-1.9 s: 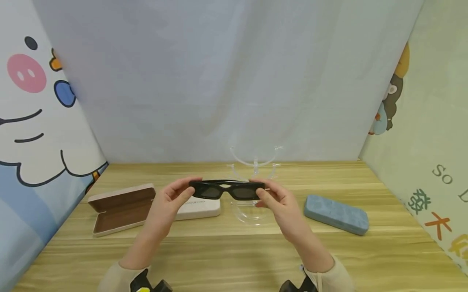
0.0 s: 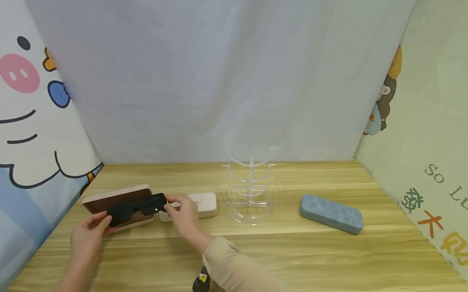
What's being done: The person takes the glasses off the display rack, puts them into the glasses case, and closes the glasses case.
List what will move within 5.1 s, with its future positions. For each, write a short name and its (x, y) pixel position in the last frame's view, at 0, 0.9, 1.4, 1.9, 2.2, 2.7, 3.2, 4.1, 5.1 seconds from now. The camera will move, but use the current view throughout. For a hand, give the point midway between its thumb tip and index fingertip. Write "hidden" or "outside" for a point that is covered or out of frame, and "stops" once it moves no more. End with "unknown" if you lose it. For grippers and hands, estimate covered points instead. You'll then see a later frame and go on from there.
black sunglasses: (137, 208) (121, 211) (120, 214) (121, 215) (121, 215) (117, 219) (117, 219) (117, 219) hidden
pale pink glasses case with brown lining: (119, 208) (119, 208) (119, 208) (119, 208) (119, 208) (116, 212) (116, 213) (114, 220) (120, 219)
left hand: (115, 210) (98, 211) (97, 213) (98, 215) (98, 213) (93, 200) (91, 201) (90, 208) (102, 218)
right hand: (165, 199) (156, 202) unknown

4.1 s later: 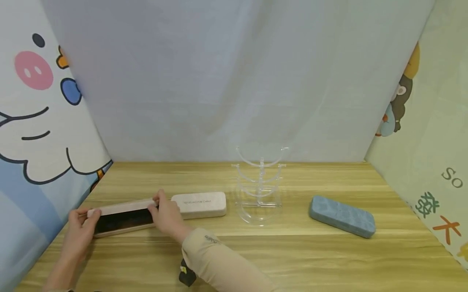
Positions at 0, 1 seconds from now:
left hand: (100, 205) (111, 215)
right hand: (153, 199) (156, 213)

